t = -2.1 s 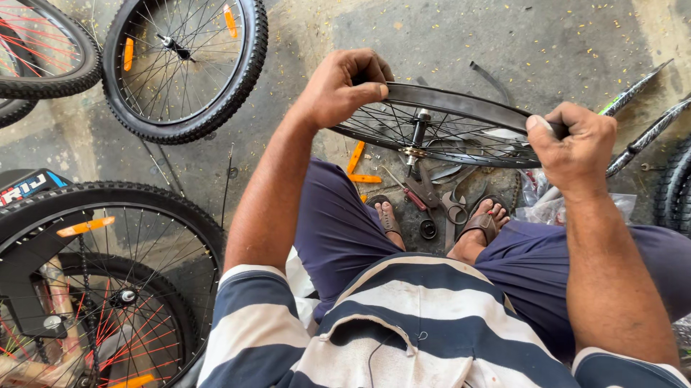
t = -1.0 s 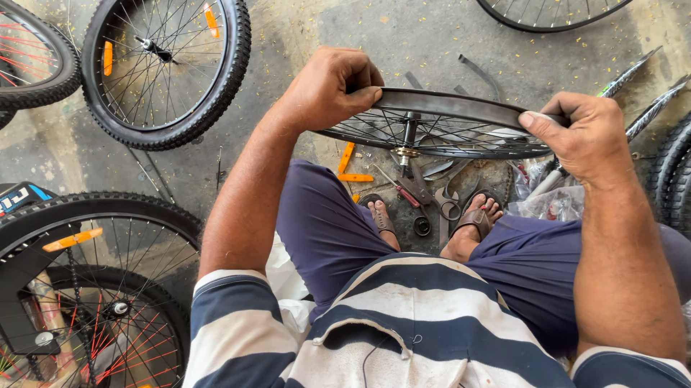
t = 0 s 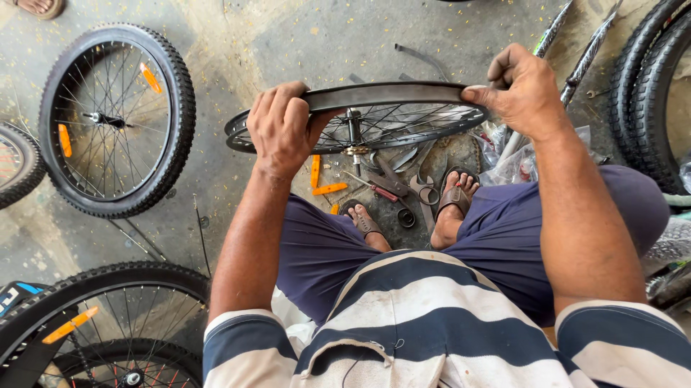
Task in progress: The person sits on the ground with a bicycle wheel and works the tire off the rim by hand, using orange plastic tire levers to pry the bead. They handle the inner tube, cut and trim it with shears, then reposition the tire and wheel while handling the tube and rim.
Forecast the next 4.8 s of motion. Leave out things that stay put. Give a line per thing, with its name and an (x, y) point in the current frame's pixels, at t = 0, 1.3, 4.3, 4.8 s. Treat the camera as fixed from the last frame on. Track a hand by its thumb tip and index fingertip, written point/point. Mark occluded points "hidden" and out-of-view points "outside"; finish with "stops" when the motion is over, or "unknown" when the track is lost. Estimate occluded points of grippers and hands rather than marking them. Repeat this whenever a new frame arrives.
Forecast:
black spoked bicycle wheel without tire: (354, 121) (279, 124) hidden hidden
long gray rubber rim strip: (389, 94) outside (384, 180) (373, 168)
left hand: (341, 109)/(306, 110) outside unknown
right hand: (464, 94)/(490, 84) (501, 83)/(502, 77) (401, 170)/(399, 180) (399, 146)/(398, 164)

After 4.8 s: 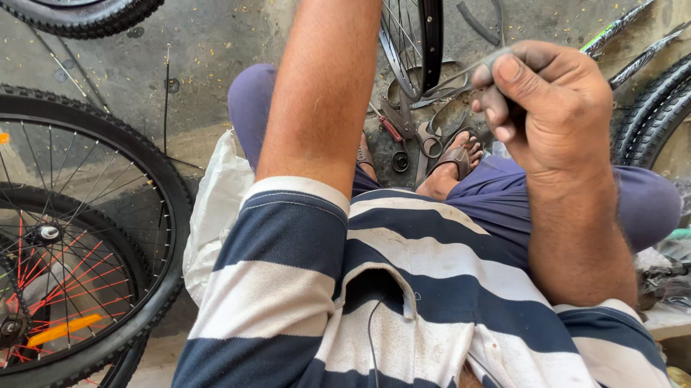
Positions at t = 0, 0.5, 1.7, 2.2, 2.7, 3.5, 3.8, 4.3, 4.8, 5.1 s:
black spoked bicycle wheel without tire: hidden (413, 29) outside outside outside outside outside outside (402, 1) (403, 15)
long gray rubber rim strip: (459, 75) (454, 59) outside outside outside outside outside (412, 6) (413, 25) (412, 31)
large metal shears: (404, 116) (404, 116) (404, 116) (404, 116) (409, 117) (416, 118) (483, 88) outside outside outside
right hand: (510, 58)/(489, 81) outside unknown

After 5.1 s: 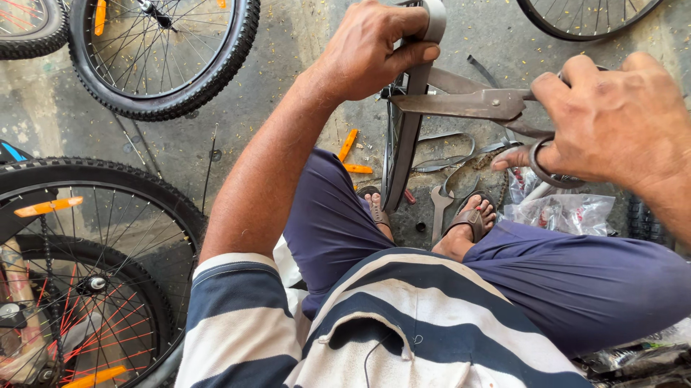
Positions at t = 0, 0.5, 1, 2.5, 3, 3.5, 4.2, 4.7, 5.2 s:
black spoked bicycle wheel without tire: (402, 113) (398, 114) (398, 114) hidden (486, 8) outside (417, 61) (414, 84) (449, 86)
long gray rubber rim strip: (410, 124) (408, 125) (410, 125) hidden (416, 88) (417, 83) (408, 118) (417, 107) (530, 78)
large metal shears: (502, 106) (492, 101) (492, 100) (437, 183) stops
right hand: (518, 158)/(556, 99) (513, 149)/(553, 98) (512, 146)/(564, 98) unknown

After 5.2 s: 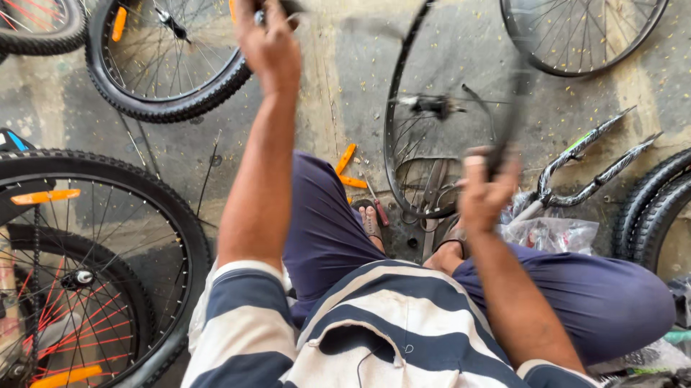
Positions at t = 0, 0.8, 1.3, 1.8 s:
short gray rubber strip piece: (283, 11) (350, 111) (397, 133) (387, 145)
left hand: outside (358, 118)/(341, 89) (400, 145)/(387, 100) (363, 118)/(348, 85)
right hand: (475, 154)/(490, 144) (516, 169)/(502, 162) (414, 143)/(404, 137) (416, 182)/(415, 184)

